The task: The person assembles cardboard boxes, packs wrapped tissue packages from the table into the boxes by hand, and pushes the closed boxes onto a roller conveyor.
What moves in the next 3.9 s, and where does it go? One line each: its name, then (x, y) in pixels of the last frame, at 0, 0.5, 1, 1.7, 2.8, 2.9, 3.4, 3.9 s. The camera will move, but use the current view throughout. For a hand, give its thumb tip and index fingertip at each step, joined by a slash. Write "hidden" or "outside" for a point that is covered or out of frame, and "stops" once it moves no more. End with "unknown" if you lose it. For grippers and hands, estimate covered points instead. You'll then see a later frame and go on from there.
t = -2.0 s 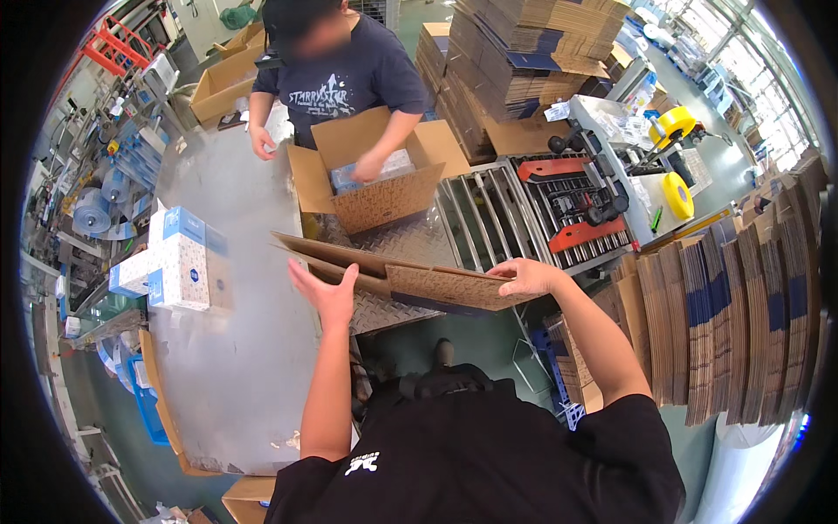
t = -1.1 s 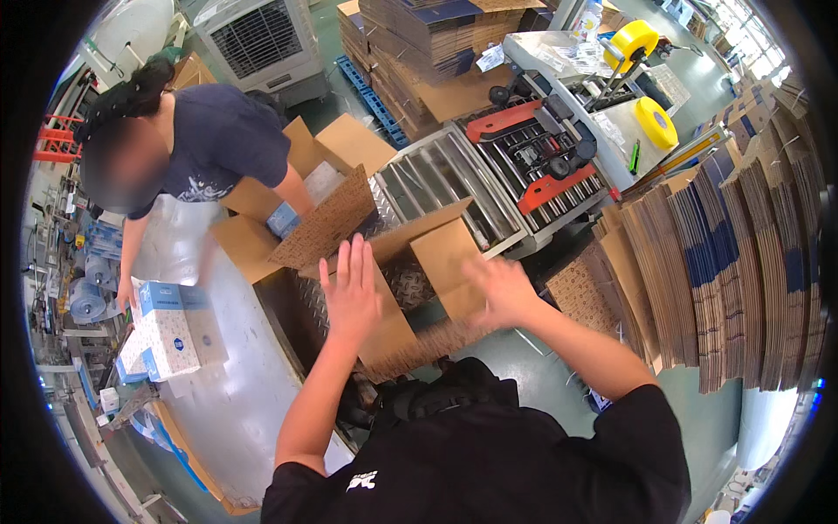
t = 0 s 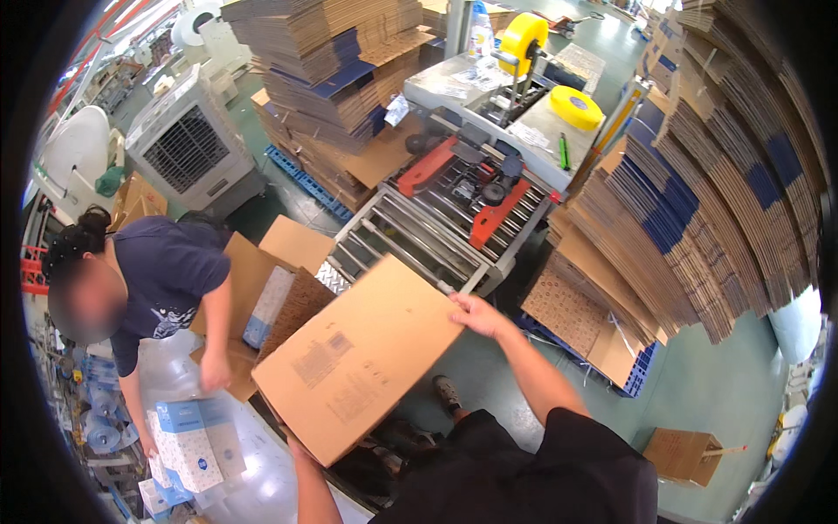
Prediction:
brown and navy cardboard box: (356, 356) (365, 366) (354, 378) (311, 406) (317, 403) (313, 405) (305, 406) (305, 406)
left hand: (288, 419)/(301, 407) (319, 392)/(293, 373) (334, 413)/(325, 410) outside outside outside (270, 461)/(245, 457) (218, 483)/(199, 486)
right hand: (446, 320)/(440, 304) (403, 328)/(396, 304) (395, 320)/(386, 308) (353, 313)/(352, 310) (346, 308)/(345, 304) (343, 321)/(346, 315) (362, 322)/(356, 296) (249, 416)/(233, 410)

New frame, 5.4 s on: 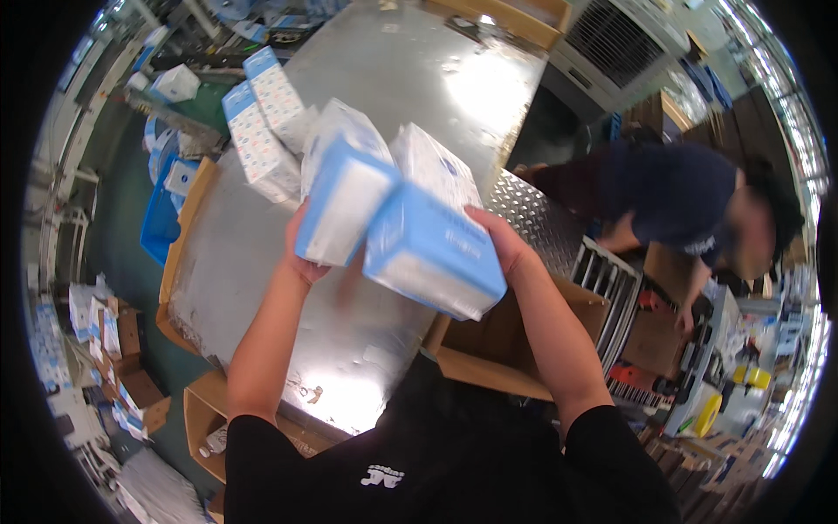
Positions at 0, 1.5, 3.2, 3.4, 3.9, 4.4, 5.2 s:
blue and white tissue pack: (435, 229) (508, 349) hidden hidden hidden hidden hidden
blue and white tissue pack: (259, 144) (286, 199) (505, 334) (505, 334) (505, 334) (505, 334) hidden
blue and white tissue pack: (278, 94) (278, 94) (278, 94) (330, 72) (415, 175) (497, 221) hidden
blue and white tissue pack: hidden (255, 100) (277, 94) (294, 109) (373, 175) (434, 176) hidden
blue and white tissue pack: hidden (200, 79) (200, 79) (255, 150) (301, 191) (357, 162) (574, 346)
left hand: (309, 201)/(343, 194) (265, 241)/(268, 235) (320, 122)/(316, 101) (275, 136)/(240, 113) (308, 203)/(302, 176) (308, 244)/(298, 208) (513, 355)/(536, 318)
right hand: (466, 209)/(452, 210) (480, 315)/(481, 295) (405, 140)/(409, 120) (338, 93)/(361, 66) (414, 186)/(430, 176) (456, 304)/(466, 266) (567, 424)/(575, 414)

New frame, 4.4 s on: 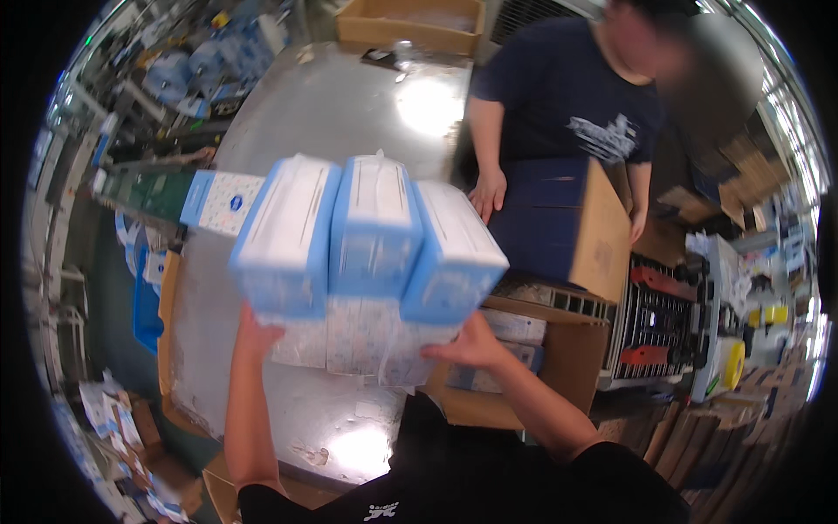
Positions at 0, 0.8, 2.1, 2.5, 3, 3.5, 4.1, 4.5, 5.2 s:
brown and navy cardboard box: (524, 364) (524, 364) (565, 362) (600, 363) (615, 366) (652, 330) (696, 319) (693, 331) (677, 312)
blue and white tissue pack: (285, 238) (562, 356) (588, 334) hidden hidden hidden hidden hidden hidden
left hand: (277, 317)/(260, 285) (505, 377)/(519, 335) (481, 355)/(466, 337) (549, 379)/(547, 368) (542, 366)/(557, 344) (557, 315)/(541, 310) (636, 286)/(619, 272) (521, 364)/(512, 364) (450, 400)/(448, 391)
right hand: (422, 349)/(425, 308) (578, 430)/(584, 419) (563, 391)/(582, 365) (566, 415)/(573, 383) (604, 366)/(611, 366) (621, 300)/(635, 291) (643, 315)/(658, 305) (685, 406)/(689, 398) (648, 302)/(666, 292)

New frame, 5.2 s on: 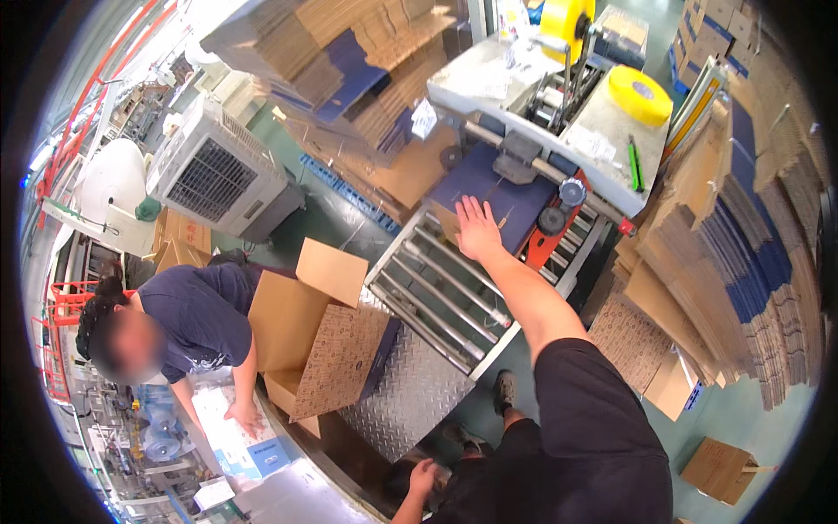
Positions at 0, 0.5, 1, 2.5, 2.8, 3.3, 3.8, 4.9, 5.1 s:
brown and navy cardboard box: (491, 199) (575, 314) hidden hidden hidden hidden hidden hidden hidden
brown and navy cardboard box: hidden hidden hidden (365, 439) (338, 440) (451, 448) (457, 450) (403, 461) (409, 452)
left hand: (439, 464)/(436, 457) (422, 420)/(423, 409) (442, 392)/(441, 383) (303, 450)/(286, 446) (288, 464)/(269, 456) (438, 471)/(410, 439) (419, 468)/(395, 437) (314, 442)/(302, 430) (311, 449)/(322, 437)

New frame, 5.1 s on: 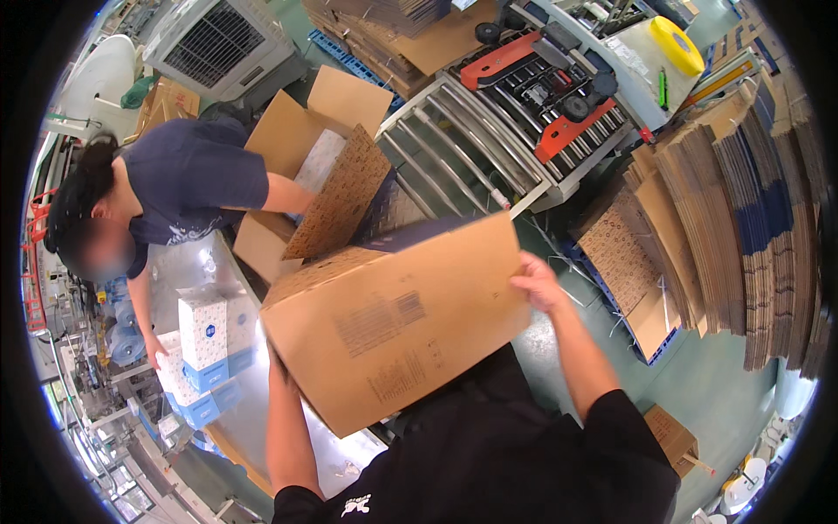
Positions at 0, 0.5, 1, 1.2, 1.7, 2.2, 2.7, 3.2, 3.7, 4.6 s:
brown and navy cardboard box: (393, 321) (420, 277) (394, 305) (431, 300) (347, 292) (367, 250) (368, 244) (356, 267) (357, 276) (366, 292)
small clear plastic hook: hidden hidden hidden hidden hidden hidden hidden outside (346, 339) (380, 294)
left hand: (281, 316)/(294, 304) (315, 334)/(331, 321) (303, 324)/(295, 319) (355, 318)/(363, 317) (322, 489)/(319, 486) (433, 456)/(436, 453) (445, 470)/(446, 474) outside (316, 383)/(317, 386) (307, 434)/(315, 445)
right hand: (507, 278)/(499, 258) (369, 362)/(355, 325) (473, 278)/(472, 247) (469, 267)/(466, 251) (377, 256)/(369, 236) (398, 212)/(393, 202) (397, 213)/(394, 201) (388, 232)/(387, 218) (388, 252)/(388, 241) (388, 262)/(391, 240)

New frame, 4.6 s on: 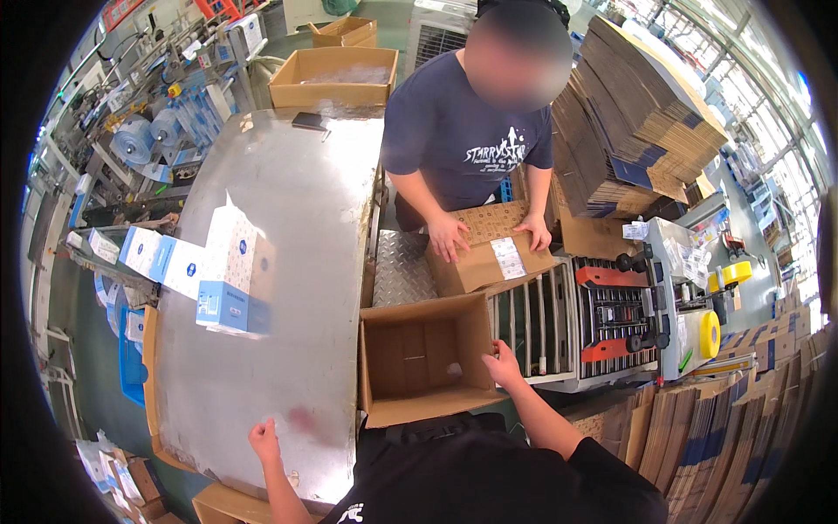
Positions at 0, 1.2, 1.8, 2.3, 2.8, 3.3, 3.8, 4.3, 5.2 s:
blue and white tissue pack: (228, 269) (228, 269) (228, 269) (228, 269) (228, 269) (228, 269) (363, 250) (343, 257) (502, 289)
blue and white tissue pack: (179, 265) (179, 265) (179, 265) (179, 265) (179, 265) (179, 265) (291, 279) (300, 321) (335, 323)
left hand: (270, 418)/(271, 434) (285, 424)/(287, 436) (280, 431)/(281, 442) (273, 436)/(275, 449) (255, 459)/(249, 462) (238, 424)/(215, 419) (306, 290)/(289, 268) (272, 343)/(253, 337) (356, 375)/(344, 334)

